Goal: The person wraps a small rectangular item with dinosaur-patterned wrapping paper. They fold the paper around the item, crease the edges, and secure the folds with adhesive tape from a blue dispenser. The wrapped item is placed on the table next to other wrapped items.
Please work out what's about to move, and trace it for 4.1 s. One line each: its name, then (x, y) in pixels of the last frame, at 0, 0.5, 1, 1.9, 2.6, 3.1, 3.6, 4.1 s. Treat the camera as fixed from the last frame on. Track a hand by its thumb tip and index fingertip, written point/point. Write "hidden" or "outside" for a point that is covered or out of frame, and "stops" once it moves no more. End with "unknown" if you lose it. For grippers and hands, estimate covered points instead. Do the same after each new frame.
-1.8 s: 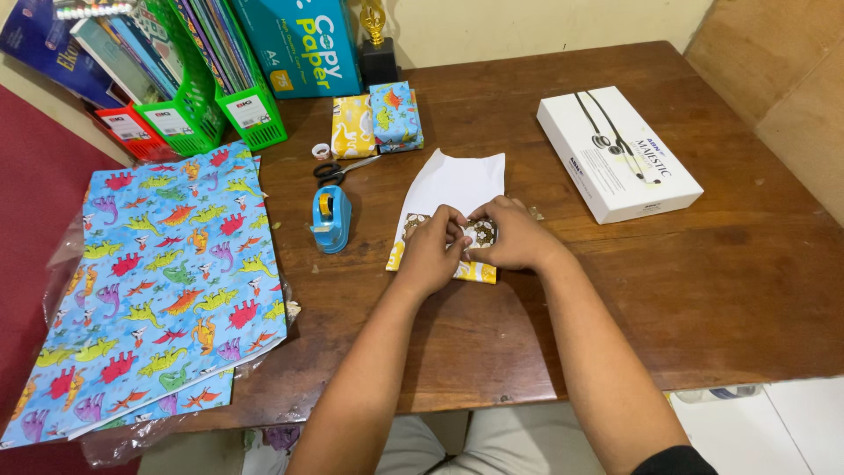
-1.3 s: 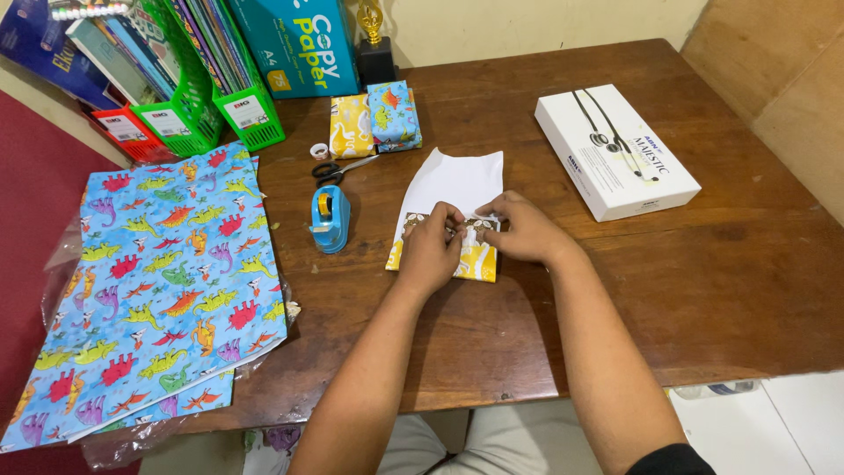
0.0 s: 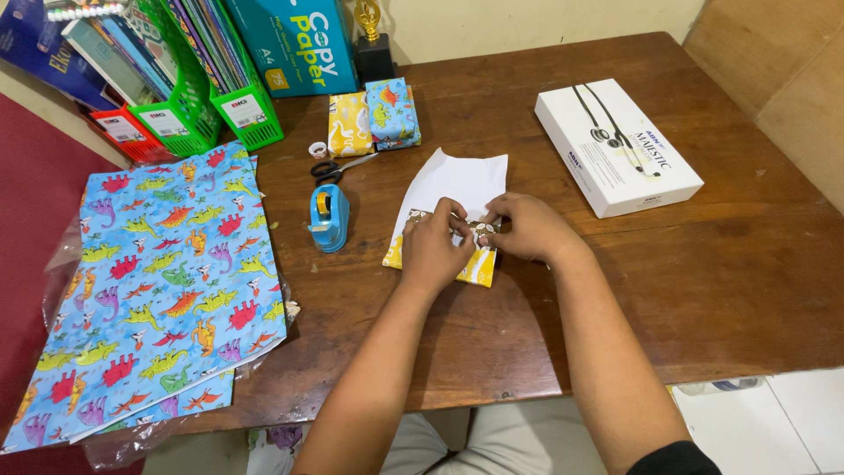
left hand: (471, 234)/(461, 217) (414, 218)/(397, 204) (413, 250)/(403, 230) (407, 246)/(401, 234) (437, 317)/(432, 256) (441, 299)/(430, 247) (417, 259)/(412, 232) (417, 253)/(406, 234)
right hand: (488, 242)/(491, 219) (464, 250)/(477, 211) (463, 254)/(465, 222) (465, 255)/(470, 228) (464, 255)/(465, 223) (463, 252)/(463, 230) (461, 255)/(466, 232) (454, 268)/(454, 222)

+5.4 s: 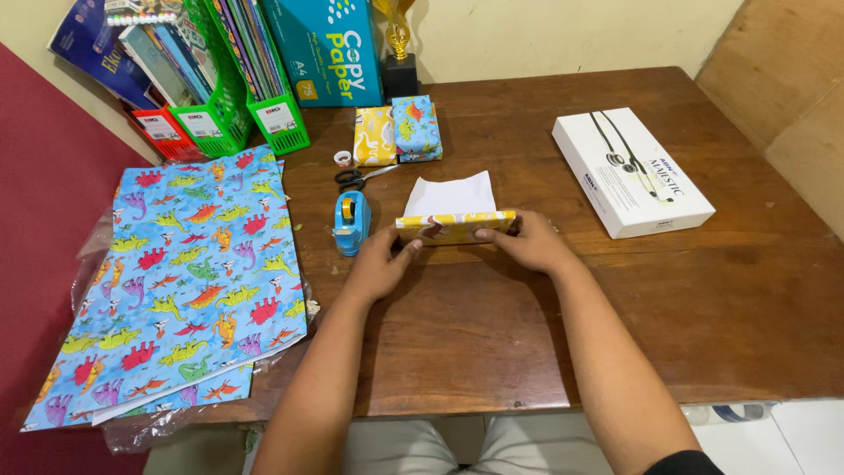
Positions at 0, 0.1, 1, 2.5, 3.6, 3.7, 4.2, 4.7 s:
small parcel in yellow dinosaur wrapping paper: (455, 224) (455, 226) (447, 227) (451, 257) (451, 269) stops
left hand: (418, 246)/(410, 232) (418, 243)/(413, 228) (417, 240)/(396, 251) (425, 267)/(417, 226) (436, 273)/(417, 234) (436, 274)/(416, 237) (438, 272)/(418, 238) (435, 253)/(416, 236)
right hand: (484, 237)/(490, 231) (480, 237)/(481, 224) (476, 238)/(506, 244) (467, 255)/(478, 231) (461, 273)/(475, 240) stops

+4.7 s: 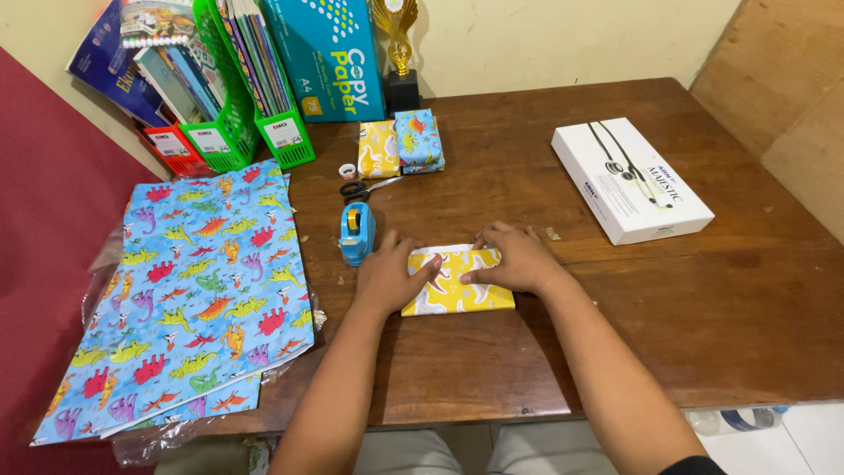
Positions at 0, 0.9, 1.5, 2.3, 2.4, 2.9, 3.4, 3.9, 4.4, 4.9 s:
small parcel in yellow dinosaur wrapping paper: (456, 280) (457, 279) (457, 280) (459, 281) (459, 281) (458, 284) (457, 282) (455, 276) (451, 249) (452, 243)
left hand: (439, 264)/(419, 248) (440, 265)/(420, 253) (440, 264)/(421, 252) (421, 250)/(417, 250) (423, 251)/(418, 250) (426, 253)/(424, 254) (423, 247)/(418, 248) (433, 245)/(428, 247) (429, 225)/(421, 225) (434, 220)/(426, 220)
right hand: (467, 284)/(480, 251) (467, 284)/(481, 250) (467, 284)/(481, 250) (468, 286)/(481, 251) (468, 286)/(481, 252) (466, 288)/(479, 254) (461, 260)/(468, 232) (466, 245)/(475, 241) (461, 218)/(467, 217) (462, 219)/(464, 216)

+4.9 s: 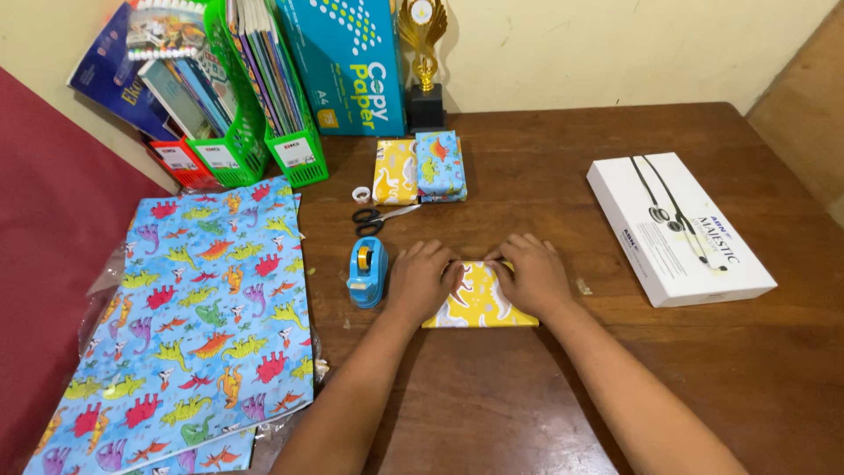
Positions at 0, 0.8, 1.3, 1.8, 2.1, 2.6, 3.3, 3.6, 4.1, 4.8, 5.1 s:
small parcel in yellow dinosaur wrapping paper: (479, 294) (470, 298) (468, 288) (470, 289) (474, 280) (494, 268) stops
left hand: (460, 268)/(451, 266) (461, 285)/(459, 273) (452, 276)/(441, 248) (445, 265)/(445, 255) (465, 287)/(462, 256) (429, 279)/(450, 259) (436, 280)/(453, 265) (456, 268)/(459, 251) (474, 293)/(479, 262) stops
right hand: (492, 268)/(494, 263) (460, 339)/(473, 262) (467, 323)/(483, 259) (469, 323)/(480, 259) (464, 310)/(477, 252) (482, 298)/(479, 249) (481, 297)/(479, 248) (481, 300)/(483, 247) stops

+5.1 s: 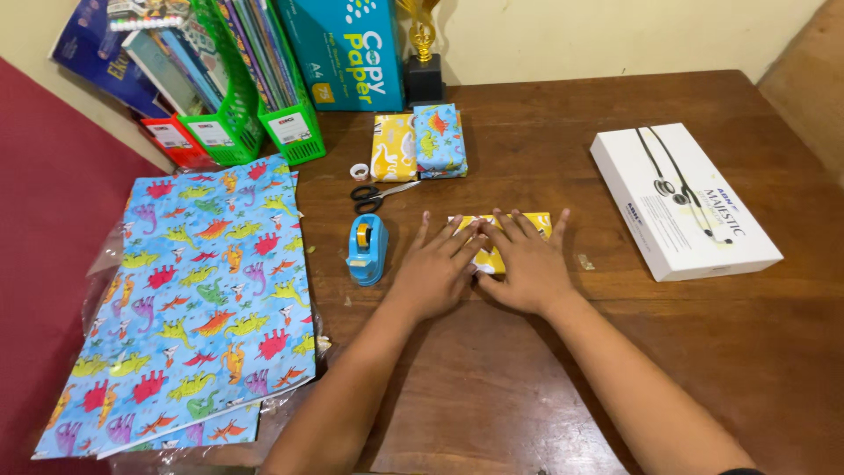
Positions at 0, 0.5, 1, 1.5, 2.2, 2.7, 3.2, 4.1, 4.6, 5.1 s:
small parcel in yellow dinosaur wrapping paper: (493, 243) (499, 238) (499, 238) (499, 238) (499, 238) (499, 238) (499, 238) (496, 241) (489, 250) (480, 266)
piece of clear adhesive tape: hidden hidden hidden (335, 268) (344, 276) (350, 284) (384, 260) (501, 212) (498, 218) (490, 232)
left hand: (473, 268)/(482, 235) (342, 241)/(334, 241) (341, 252)/(339, 261) (343, 267)/(340, 275) (352, 283)/(346, 285) (350, 288)/(346, 286) (369, 272)/(365, 263) (497, 271)/(493, 253) (484, 278)/(480, 254) (493, 277)/(488, 257)
right hand: (480, 277)/(486, 222) (416, 286)/(411, 248) (349, 276)/(347, 245) (351, 277)/(349, 241) (347, 275)/(345, 260) (362, 276)/(356, 246) (393, 258)/(383, 234) (506, 216)/(506, 215) (500, 220)/(503, 218) (491, 231)/(494, 229)

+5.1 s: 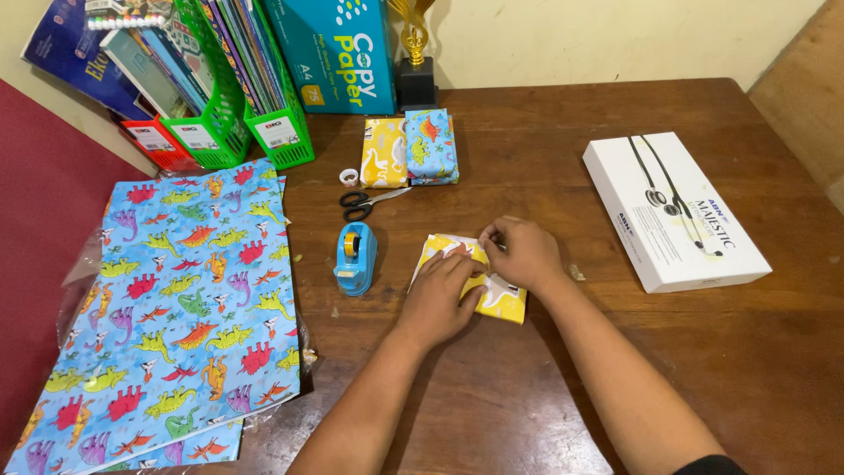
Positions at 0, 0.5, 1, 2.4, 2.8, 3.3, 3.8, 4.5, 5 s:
left hand: (485, 290)/(480, 270) (482, 290)/(470, 262) (476, 253)/(472, 252) (478, 245)/(457, 229) (477, 246)/(455, 229) (476, 246)/(455, 230) (479, 250)/(458, 236) (481, 258)/(465, 265) (471, 284)/(461, 273)
right hand: (484, 242)/(487, 239) (486, 253)/(488, 248) (491, 268)/(493, 259) (492, 261)/(491, 239) (492, 260)/(487, 242) (486, 268)/(487, 249) (476, 326)/(490, 253) (473, 317)/(489, 250) (478, 313)/(481, 244)

